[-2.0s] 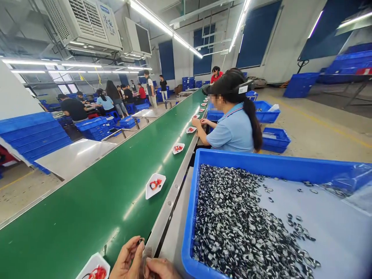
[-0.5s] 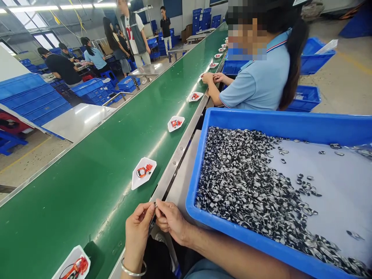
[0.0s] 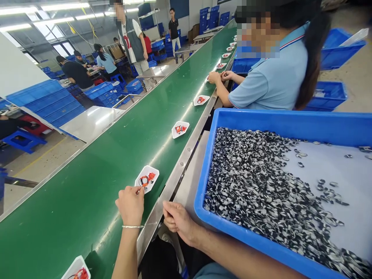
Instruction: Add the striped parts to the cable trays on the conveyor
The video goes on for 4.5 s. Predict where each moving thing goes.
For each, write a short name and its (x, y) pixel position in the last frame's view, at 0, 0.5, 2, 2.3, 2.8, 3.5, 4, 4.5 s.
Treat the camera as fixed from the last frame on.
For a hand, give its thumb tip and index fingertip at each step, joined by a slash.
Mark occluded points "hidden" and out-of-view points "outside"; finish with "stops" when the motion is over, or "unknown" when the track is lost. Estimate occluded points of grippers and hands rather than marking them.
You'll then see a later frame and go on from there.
left hand: (141, 187)/(141, 189) (173, 223)/(177, 212) (159, 157)/(160, 160) (162, 183)/(163, 184) (164, 218)/(169, 210) (165, 217)/(166, 209) (165, 220)/(165, 212) (163, 184)/(161, 176)
right hand: (165, 201)/(168, 215) (167, 197)/(165, 208) (165, 202)/(161, 212) (167, 199)/(159, 209) (167, 201)/(157, 206) (167, 201)/(156, 206) (166, 203)/(155, 207) (165, 204)/(156, 211)

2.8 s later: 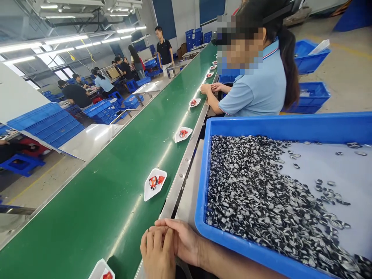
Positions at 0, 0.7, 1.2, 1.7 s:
left hand: (167, 237)/(172, 228) (167, 237)/(168, 228) (167, 240)/(167, 231) (163, 200)/(160, 192)

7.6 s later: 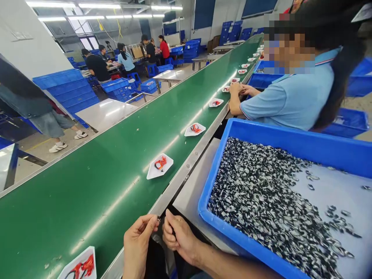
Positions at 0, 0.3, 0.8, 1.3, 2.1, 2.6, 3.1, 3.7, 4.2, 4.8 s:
handful of black-and-white striped parts: hidden hidden (163, 228) hidden hidden hidden hidden (172, 234) (172, 230) hidden
small striped part: (159, 219) (162, 225) (161, 222) (141, 213) hidden hidden hidden hidden hidden hidden
small striped part: hidden hidden hidden hidden hidden hidden hidden (154, 196) (148, 187) hidden
left hand: (158, 219)/(158, 218) (162, 226)/(162, 225) (158, 228)/(159, 223) (141, 215)/(140, 215) (177, 235)/(179, 228) (177, 241)/(178, 239) (175, 246)/(178, 236) (154, 201)/(156, 198) (148, 187)/(150, 190) (175, 234)/(177, 229)
right hand: (169, 210)/(169, 232) (166, 216)/(169, 237) (165, 215)/(170, 235) (163, 219)/(169, 240) (165, 215)/(163, 223) (164, 224)/(163, 225) unknown

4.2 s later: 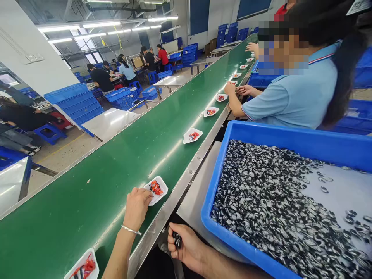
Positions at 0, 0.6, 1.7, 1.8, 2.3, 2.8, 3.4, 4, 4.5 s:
handful of black-and-white striped parts: (177, 240) hidden (177, 243) (178, 239) (173, 232) (178, 235) hidden hidden (178, 238)
small striped part: hidden hidden (179, 218) (174, 202) (165, 169) hidden hidden hidden hidden
left hand: (150, 196)/(153, 198) (179, 244)/(182, 239) (179, 221)/(178, 214) (178, 205)/(175, 198) (165, 167)/(165, 168) (162, 176)/(161, 179) (176, 239)/(182, 235) (178, 239)/(181, 233) (178, 220)/(177, 216)

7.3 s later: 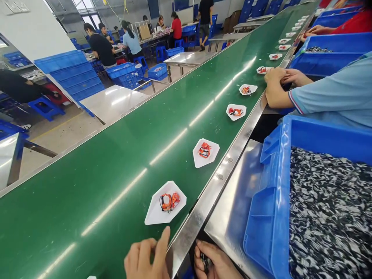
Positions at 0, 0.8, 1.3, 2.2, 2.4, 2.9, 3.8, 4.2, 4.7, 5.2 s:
handful of black-and-white striped parts: (205, 262) (204, 266) outside outside (213, 278) hidden hidden hidden (211, 277) (212, 271)
small striped part: hidden hidden hidden hidden hidden hidden hidden hidden (183, 204) (188, 192)
left hand: (156, 247)/(168, 231) (121, 258)/(121, 247) outside (169, 210)/(168, 211) (165, 219)/(165, 219) outside outside/(215, 275) (214, 278)/(215, 264) (192, 199)/(189, 195) (186, 198)/(184, 197)
right hand: (197, 239)/(196, 255) (194, 245)/(196, 258) (194, 260)/(196, 274) (199, 263)/outside (200, 253)/(202, 270) (199, 256)/(199, 266) (199, 251)/(199, 269) (202, 261)/(200, 272) (201, 253)/(204, 270) (202, 246)/(203, 262)

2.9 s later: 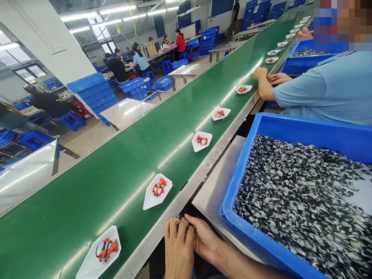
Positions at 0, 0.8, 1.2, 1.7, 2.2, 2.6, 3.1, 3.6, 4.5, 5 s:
small striped part: hidden hidden hidden (172, 177) (177, 171) hidden hidden hidden hidden hidden
left hand: (192, 231)/(195, 229) (191, 228)/(194, 225) (192, 225)/(194, 217) (178, 174)/(178, 173) (175, 174)/(175, 175) (194, 227)/(199, 222) (193, 227)/(198, 222) (189, 190)/(187, 188) (182, 168)/(180, 170) (188, 226)/(194, 224)
right hand: (184, 215)/(184, 220) (185, 213)/(184, 222) (186, 217)/(183, 221) (187, 214)/(186, 221) (188, 210)/(186, 217) (187, 210)/(184, 216) (186, 213)/(186, 220) (188, 212)/(186, 219) (190, 209)/(186, 214) (186, 210)/(183, 217)

